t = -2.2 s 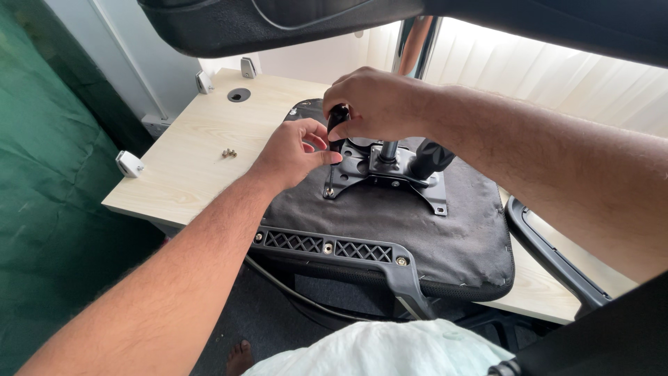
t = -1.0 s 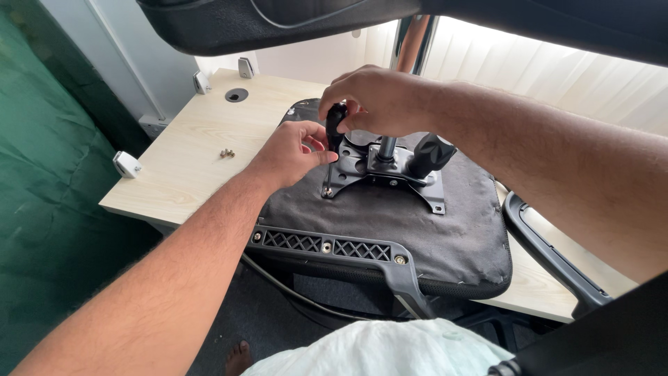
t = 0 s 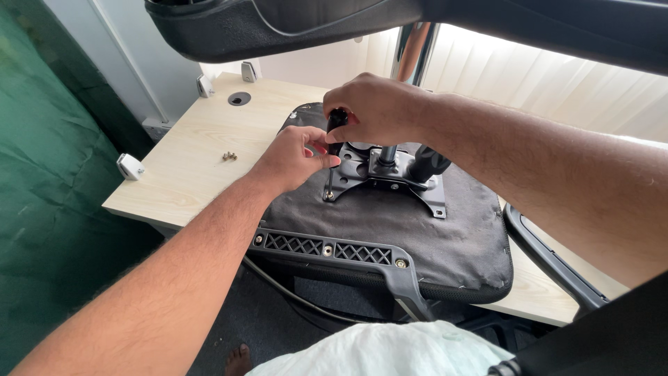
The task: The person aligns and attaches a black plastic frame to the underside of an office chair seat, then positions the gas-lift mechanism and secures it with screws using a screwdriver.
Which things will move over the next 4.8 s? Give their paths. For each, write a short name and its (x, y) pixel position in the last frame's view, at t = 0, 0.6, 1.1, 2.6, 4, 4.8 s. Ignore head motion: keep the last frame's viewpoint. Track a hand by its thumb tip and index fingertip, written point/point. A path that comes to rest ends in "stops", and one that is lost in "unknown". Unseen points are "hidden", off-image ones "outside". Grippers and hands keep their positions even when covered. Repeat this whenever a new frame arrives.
right hand: (324, 144)/(334, 121) (332, 134)/(331, 122) (333, 137)/(326, 118) (338, 134)/(325, 123) (326, 137)/(325, 117) (324, 142)/(327, 116)

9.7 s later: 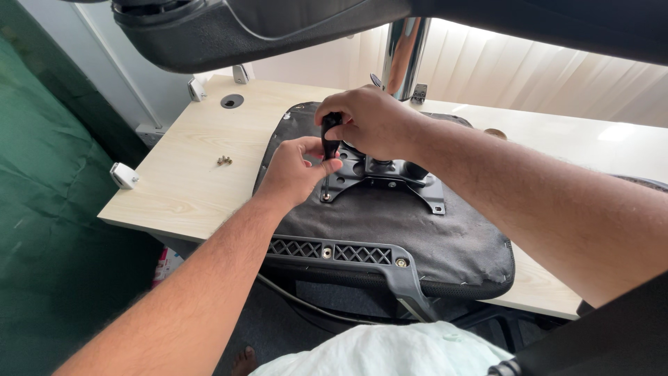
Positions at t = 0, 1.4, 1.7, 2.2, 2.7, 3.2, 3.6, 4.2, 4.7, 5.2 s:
right hand: (328, 139)/(321, 123) (326, 131)/(325, 112) (324, 127)/(311, 109) (313, 138)/(321, 111) (316, 142)/(325, 114) (325, 143)/(334, 125) (327, 138)/(333, 120) (331, 139)/(335, 121) (325, 138)/(337, 118) (323, 139)/(324, 120)

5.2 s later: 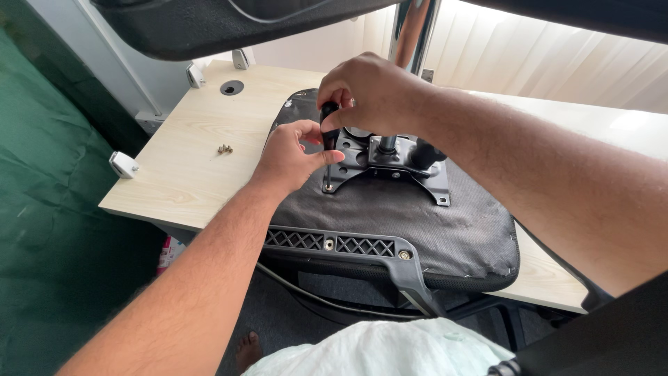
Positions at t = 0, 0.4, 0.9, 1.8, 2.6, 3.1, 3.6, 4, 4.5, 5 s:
black-handled screwdriver: (330, 140) (328, 137) (329, 138) (331, 138) (339, 137) (332, 139) (332, 138) (327, 137) (330, 134) (405, 148)
left hand: (343, 157)/(330, 145) (339, 156)/(333, 149) (339, 160)/(327, 151) (337, 155)/(333, 146) (344, 151)/(345, 139) (340, 156)/(334, 139) (340, 155)/(332, 146) (334, 151)/(336, 141) (323, 205)/(311, 169) (323, 201)/(312, 171)
right hand: (324, 128)/(326, 107) (323, 125)/(314, 107) (317, 127)/(316, 100) (328, 126)/(319, 116) (327, 128)/(345, 109) (327, 130)/(324, 114) (318, 126)/(341, 110) (319, 129)/(310, 110) (324, 126)/(319, 110) (436, 146)/(438, 138)

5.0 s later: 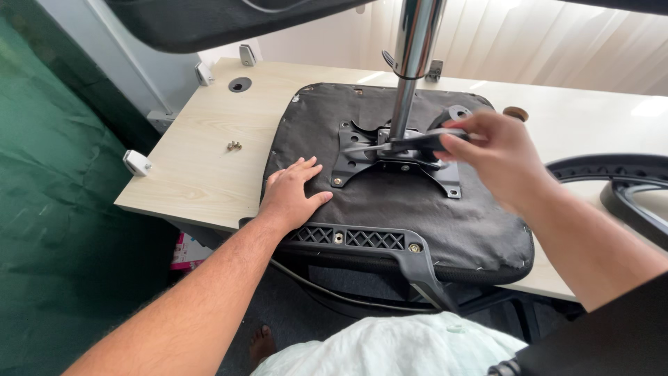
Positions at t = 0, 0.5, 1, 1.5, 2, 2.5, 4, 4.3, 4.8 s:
black-handled screwdriver: (413, 142) (427, 212) (428, 212) (423, 208) (418, 207) (416, 207) (530, 180) (562, 184) (551, 173)
small metal screw: hidden hidden hidden hidden (228, 148) (228, 144) (458, 191) (463, 189) (463, 192)
left hand: (330, 196)/(319, 167) (331, 195)/(321, 168) (292, 167)/(290, 156) (232, 165)/(216, 158) (231, 159)/(223, 151) (226, 151)/(222, 154) (460, 186)/(455, 184) (467, 183)/(461, 183) (465, 195)/(461, 186)
right hand: (446, 139)/(447, 131) (459, 233)/(465, 214) (453, 233)/(460, 210) (446, 225)/(455, 204) (441, 226)/(450, 204) (440, 226)/(449, 203) (574, 167)/(578, 165) (612, 173)/(616, 172) (579, 164)/(587, 155)

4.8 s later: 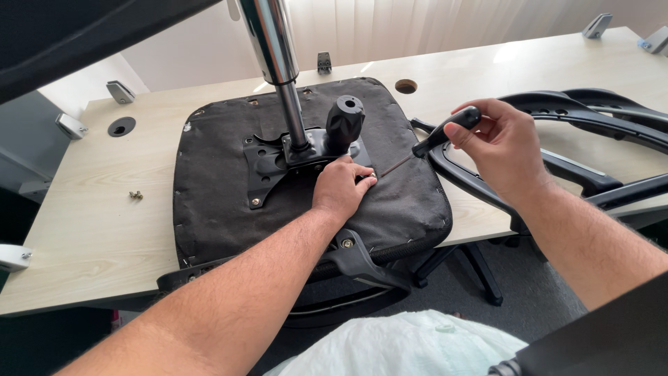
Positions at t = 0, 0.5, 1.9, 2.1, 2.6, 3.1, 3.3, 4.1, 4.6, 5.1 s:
black-handled screwdriver: (430, 142) (408, 136) (380, 135) (378, 134) (380, 132) (381, 132) (378, 131) (370, 121) stops
left hand: (376, 180)/(371, 173) (373, 178)/(367, 172) (371, 178)/(365, 170) (370, 178)/(365, 170) (370, 181)/(358, 167) (370, 182)/(360, 167) (370, 182)/(359, 171) (384, 129)/(368, 121) (381, 134)/(368, 123) (372, 135)/(372, 126)
right hand: (447, 129)/(452, 119) (418, 123)/(425, 109) (381, 125)/(378, 103) (378, 126)/(377, 105) (382, 118)/(383, 101) (382, 118)/(382, 100) (374, 122)/(371, 94) (359, 102)/(359, 87) (372, 91)/(363, 84) (373, 98)/(354, 86)

